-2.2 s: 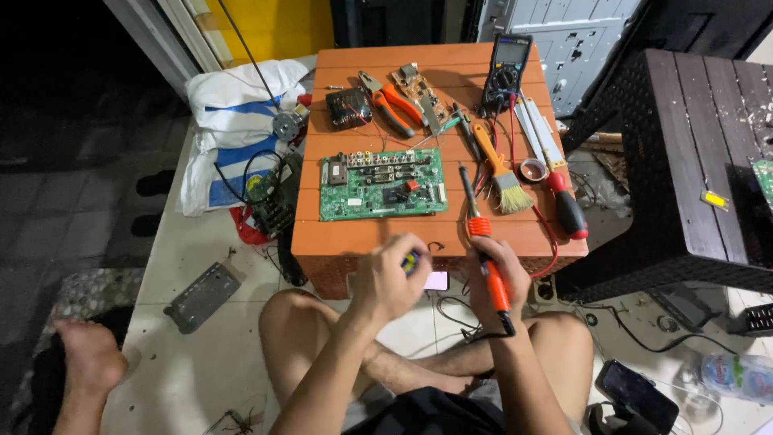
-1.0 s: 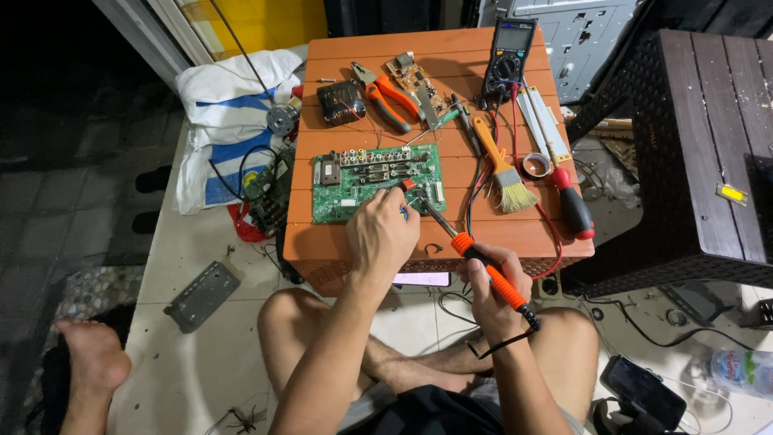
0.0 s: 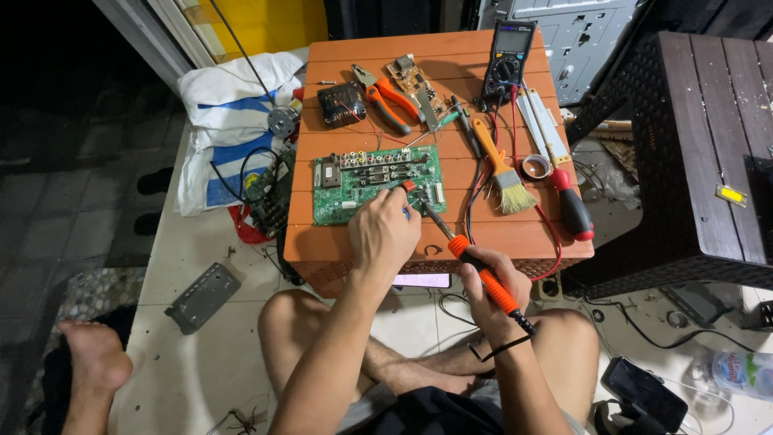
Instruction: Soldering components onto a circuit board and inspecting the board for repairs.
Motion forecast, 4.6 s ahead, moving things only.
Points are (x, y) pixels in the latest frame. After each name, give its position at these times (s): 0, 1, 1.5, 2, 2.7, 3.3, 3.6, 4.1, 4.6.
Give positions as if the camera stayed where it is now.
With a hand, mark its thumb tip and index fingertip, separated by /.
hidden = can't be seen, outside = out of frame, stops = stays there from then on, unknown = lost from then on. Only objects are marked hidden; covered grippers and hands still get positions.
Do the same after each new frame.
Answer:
blue and yellow solder spool: (406, 213) (408, 213) (410, 210) (413, 211) (380, 214) (363, 232) (359, 233) (357, 235) (398, 272)
left hand: (404, 207)/(405, 210) (404, 207)/(404, 211) (404, 202)/(406, 209) (406, 199)/(409, 205) (382, 201)/(381, 209) (384, 221)/(361, 207) (387, 231)/(355, 205) (379, 238)/(353, 208) (423, 276)/(417, 258)

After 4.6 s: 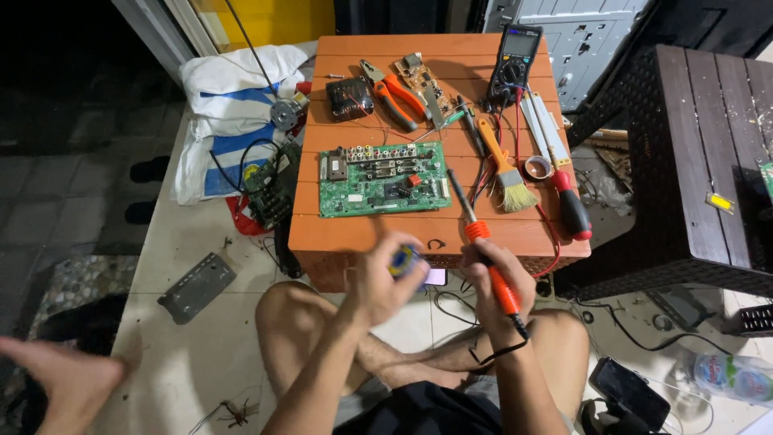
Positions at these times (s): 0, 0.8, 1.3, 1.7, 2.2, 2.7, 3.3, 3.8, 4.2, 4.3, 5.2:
orange soldering iron: (488, 255) (485, 230) (509, 241) (514, 251) (489, 265) stops
blue and yellow solder spool: (405, 260) (414, 233) stops
small red electronic component: (413, 180) (413, 180) (416, 179) (417, 177) (419, 186) (421, 190) stops
left hand: (426, 267)/(421, 250) (414, 223)/(410, 216) (414, 179)/(406, 173) (415, 184)/(408, 177) (411, 190)/(415, 183) (411, 192)/(415, 187) (408, 186)/(417, 186) (412, 189)/(415, 191) (414, 195)/(416, 191) stops
right hand: (472, 261)/(473, 241) (463, 221)/(472, 214) (489, 238)/(501, 227) (495, 248)/(505, 236) (488, 264)/(490, 246) (483, 264)/(484, 247) stops

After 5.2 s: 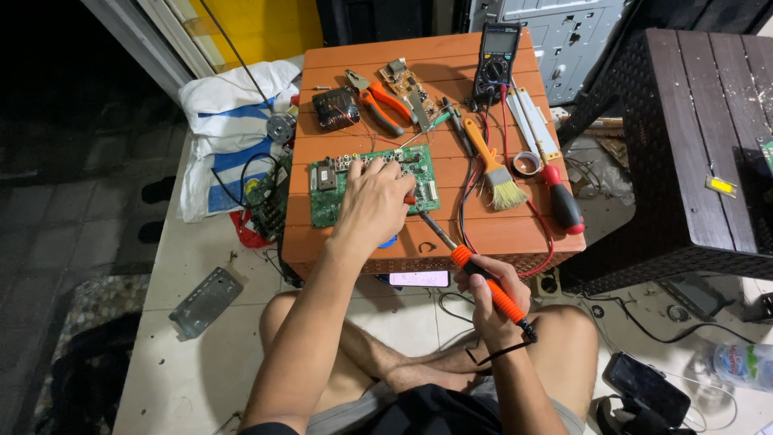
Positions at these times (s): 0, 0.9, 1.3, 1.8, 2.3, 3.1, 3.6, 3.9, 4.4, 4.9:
orange soldering iron: (477, 272) (477, 272) (487, 275) (554, 254) (550, 238) (497, 315) (492, 259) (510, 236) (486, 254) (480, 253)
blue and yellow solder spool: (388, 240) (388, 240) (388, 240) (385, 230) (354, 327) (448, 354) (445, 295) (405, 242) (397, 222) (396, 226)
small red electronic component: (411, 201) (409, 200) (400, 185) (407, 180) stops
left hand: (402, 204)/(403, 198) (401, 202)/(402, 196) (390, 181)/(389, 183) (398, 243)/(386, 205) (393, 311)/(382, 286) (458, 344)/(455, 308) (457, 293)/(451, 285) (424, 234)/(419, 231) (402, 208)/(400, 214) (401, 212)/(399, 218)
right hand: (475, 273)/(474, 255) (474, 274)/(474, 257) (485, 281)/(488, 263) (555, 266)/(561, 248) (534, 250)/(534, 228) (475, 314)/(481, 302) (475, 266)/(475, 248) (487, 231)/(491, 217) (482, 251)/(484, 239) (475, 251)/(477, 241)

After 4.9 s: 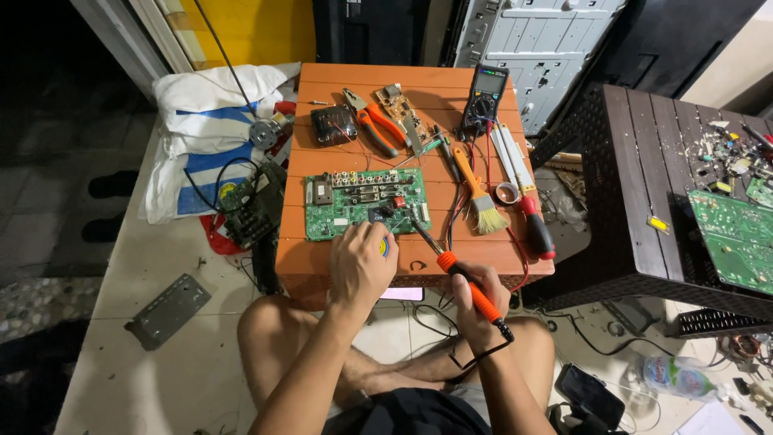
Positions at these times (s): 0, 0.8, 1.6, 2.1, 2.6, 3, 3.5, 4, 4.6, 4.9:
orange soldering iron: (461, 277) (459, 278) (504, 281) (515, 285) (429, 230) (471, 186) (496, 253) (474, 284) (467, 289) (460, 288)
blue and yellow solder spool: (384, 247) (386, 247) (422, 245) (405, 241) (408, 237) (452, 198) (441, 187) stops
small red electronic component: (399, 202) (399, 202) (399, 202) (397, 199) (397, 207) (400, 217) (403, 213) (398, 215) (401, 220) (403, 221)
left hand: (388, 232)/(385, 239) (389, 234)/(387, 238) (451, 247)/(424, 227) (395, 202)/(383, 201) (400, 217)/(384, 212) (403, 224)/(394, 214) (402, 222)/(401, 211) (395, 220)/(397, 211) (396, 225)/(400, 216) (398, 225)/(401, 218)
right hand: (458, 274)/(459, 265) (456, 276)/(456, 267) (507, 290)/(513, 274) (520, 295)/(525, 278) (405, 252)/(419, 217) (443, 210)/(459, 169) (503, 268)/(499, 236) (475, 289)/(470, 264) (468, 294)/(464, 270) (459, 293)/(455, 270)

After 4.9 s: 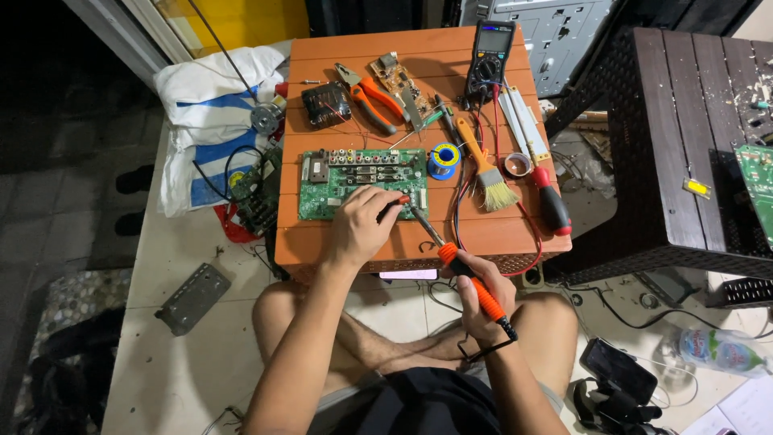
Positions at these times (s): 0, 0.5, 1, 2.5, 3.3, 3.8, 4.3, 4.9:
orange soldering iron: (463, 268) (459, 267) (460, 267) (461, 267) (464, 267) (468, 265) (506, 275) (425, 278)
left hand: (399, 204)/(401, 196) (400, 205)/(402, 197) (401, 205)/(401, 197) (400, 205)/(402, 197) (401, 203)/(402, 196) (402, 202)/(404, 195) (399, 204)/(402, 193) (410, 297)/(417, 288)
right hand: (461, 274)/(458, 249) (455, 270)/(452, 248) (455, 271)/(451, 247) (456, 270)/(452, 248) (457, 269)/(453, 247) (459, 268)/(454, 245) (498, 280)/(502, 253) (424, 294)/(434, 262)

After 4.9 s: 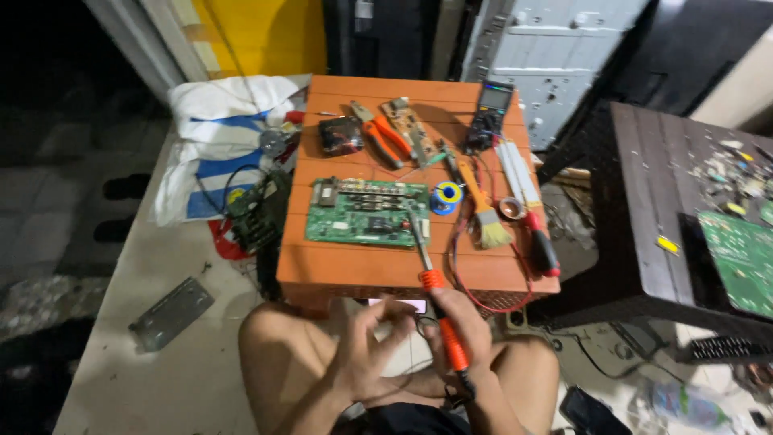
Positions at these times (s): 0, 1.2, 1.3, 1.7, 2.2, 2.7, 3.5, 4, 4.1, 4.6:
orange soldering iron: (438, 302) (131, 318) (132, 320) (183, 329) stops
black multimeter probe: (453, 166) (453, 166) (453, 166) (453, 166) (453, 166) (453, 166) (458, 169) (469, 143) (478, 140) (542, 156)
left hand: (412, 326)/(417, 318) (195, 311)/(193, 313) (187, 319)/(187, 323) (193, 362)/(185, 360) (305, 336)/(297, 326) (383, 353)/(384, 339) (333, 384)/(333, 372) (325, 369)/(327, 356) (318, 363)/(319, 351) (396, 267)/(379, 219)
right hand: (424, 325)/(435, 294) (369, 363)/(360, 351) (375, 364)/(367, 349) (433, 367)/(422, 346) (515, 272)/(518, 254) (449, 337)/(462, 320) (446, 172)/(464, 169) (463, 153)/(463, 146) (479, 148)/(471, 144) (541, 149)/(542, 144)

